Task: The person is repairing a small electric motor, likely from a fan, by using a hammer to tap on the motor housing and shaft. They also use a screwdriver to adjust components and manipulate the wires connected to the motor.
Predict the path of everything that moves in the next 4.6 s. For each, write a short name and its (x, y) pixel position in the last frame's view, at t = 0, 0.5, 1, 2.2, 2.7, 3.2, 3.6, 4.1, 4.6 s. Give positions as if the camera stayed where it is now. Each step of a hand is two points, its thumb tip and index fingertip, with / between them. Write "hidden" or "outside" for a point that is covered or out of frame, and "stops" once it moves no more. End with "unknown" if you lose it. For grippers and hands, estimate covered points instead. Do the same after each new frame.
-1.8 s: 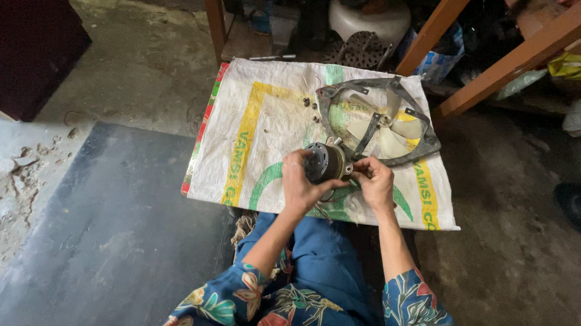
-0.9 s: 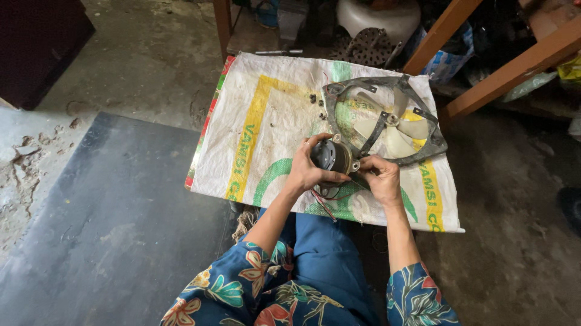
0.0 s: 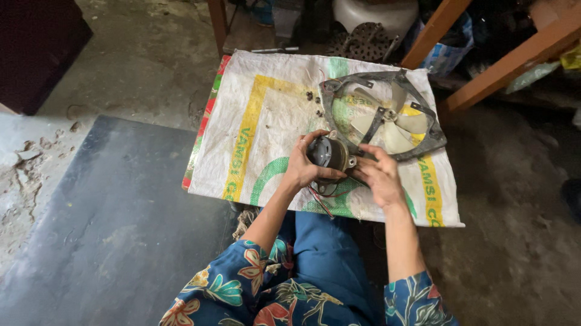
round black fan motor with wires: (328, 154) (327, 160) (319, 164) (304, 140) (308, 146) (307, 147) stops
hammer with wooden handle: hidden (380, 182) (380, 182) (378, 176) (378, 163) stops
tiny metal nut: (268, 126) (268, 126) (268, 126) (268, 126) (268, 126) (268, 126) (268, 125) (285, 130) (309, 138)
left hand: (340, 176)/(326, 133) (321, 191)/(326, 138) (302, 173)/(335, 129) (302, 143)/(286, 117) (309, 161)/(291, 127) stops
right hand: (360, 167)/(359, 149) (317, 172)/(355, 135) (303, 181)/(339, 135) (351, 165)/(353, 159) (349, 160)/(351, 153) (346, 126)/(349, 123) (273, 129)/(267, 123) (284, 103)/(284, 104) (310, 142)/(312, 136)

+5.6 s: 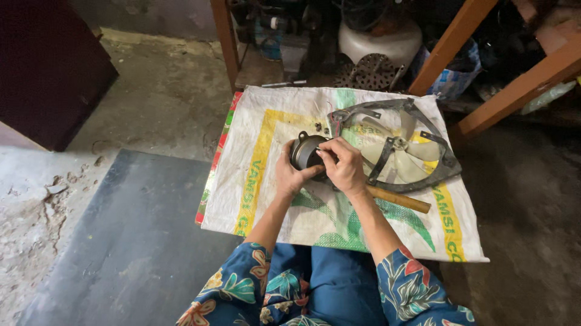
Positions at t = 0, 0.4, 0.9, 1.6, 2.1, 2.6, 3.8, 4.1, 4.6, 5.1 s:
right hand: (319, 149)/(322, 146) (317, 151)/(318, 147) (314, 152)/(321, 154) (304, 164)/(320, 152) stops

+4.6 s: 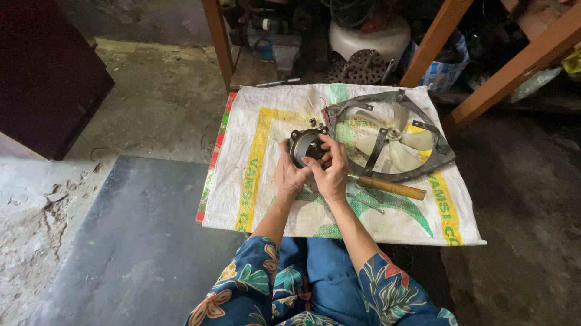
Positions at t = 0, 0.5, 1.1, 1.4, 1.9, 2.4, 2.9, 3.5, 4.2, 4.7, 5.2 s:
right hand: (303, 160)/(319, 144) (303, 157)/(318, 148) (303, 158)/(318, 149) (302, 158)/(316, 150) (302, 157)/(315, 151) (304, 156)/(318, 144) (310, 143)/(315, 147) (307, 137)/(313, 151) (307, 139)/(314, 151) (309, 140)/(315, 148) (335, 139)/(341, 140)

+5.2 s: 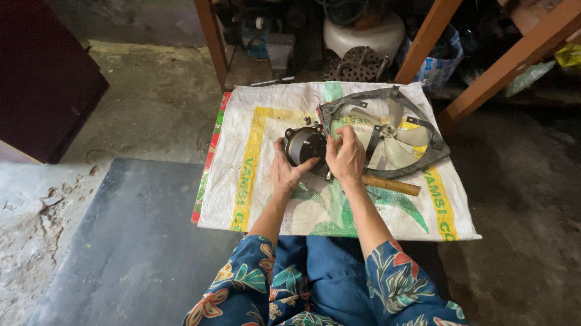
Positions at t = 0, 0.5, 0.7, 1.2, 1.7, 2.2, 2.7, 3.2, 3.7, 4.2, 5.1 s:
left hand: (317, 160)/(283, 139) (316, 160)/(284, 138) (315, 161)/(284, 137) (316, 161)/(283, 137) (308, 139)/(279, 111) (311, 156)/(306, 129) (310, 156)/(301, 126) (310, 155)/(299, 126) (310, 155)/(299, 125) (311, 157)/(301, 128) (302, 154)/(291, 140)
right hand: (330, 136)/(336, 137) (327, 140)/(332, 140) (326, 139)/(331, 140) (327, 142)/(331, 139) (329, 145)/(332, 137) (326, 149)/(328, 140) (323, 149)/(330, 144) (320, 151)/(331, 143) (323, 150)/(331, 143) (324, 146)/(329, 148) (330, 163)/(331, 171)

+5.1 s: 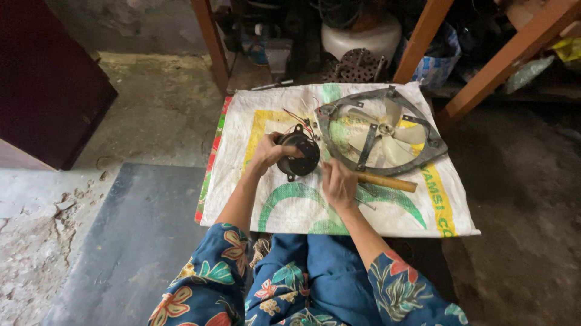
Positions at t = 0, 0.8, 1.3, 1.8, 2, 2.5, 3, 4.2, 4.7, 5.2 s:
round black fan motor with wires: (299, 155) (304, 145) (298, 143) (287, 138) (285, 138) (286, 137) (284, 139) (296, 140) (305, 145) (304, 143)
left hand: (296, 155)/(286, 142) (293, 157)/(292, 140) (291, 157)/(280, 141) (285, 156)/(272, 140) (281, 155)/(270, 140) (284, 154)/(272, 142) (283, 155)/(272, 141) (292, 156)/(279, 137) (301, 163)/(289, 132) (300, 163)/(271, 146)
right hand: (324, 163)/(326, 171) (320, 162)/(328, 149) (319, 162)/(329, 146) (322, 162)/(327, 150) (322, 163)/(327, 150) (321, 163)/(325, 151) (346, 161)/(346, 154) (324, 168)/(326, 168) stops

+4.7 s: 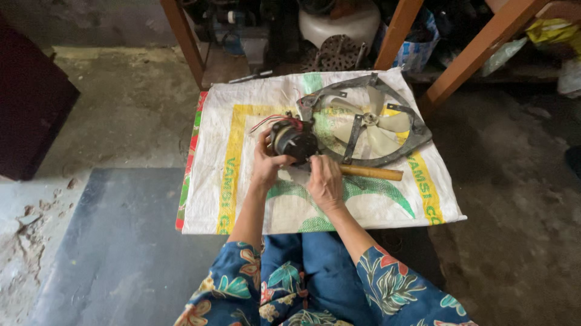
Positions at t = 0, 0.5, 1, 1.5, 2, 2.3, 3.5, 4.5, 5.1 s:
left hand: (290, 160)/(276, 128) (290, 161)/(257, 145) (305, 160)/(306, 160) (305, 150)/(296, 165) (308, 154)/(300, 162) (309, 159)/(310, 150) (309, 156)/(309, 153) (312, 161)/(310, 147) (311, 150)/(298, 165)

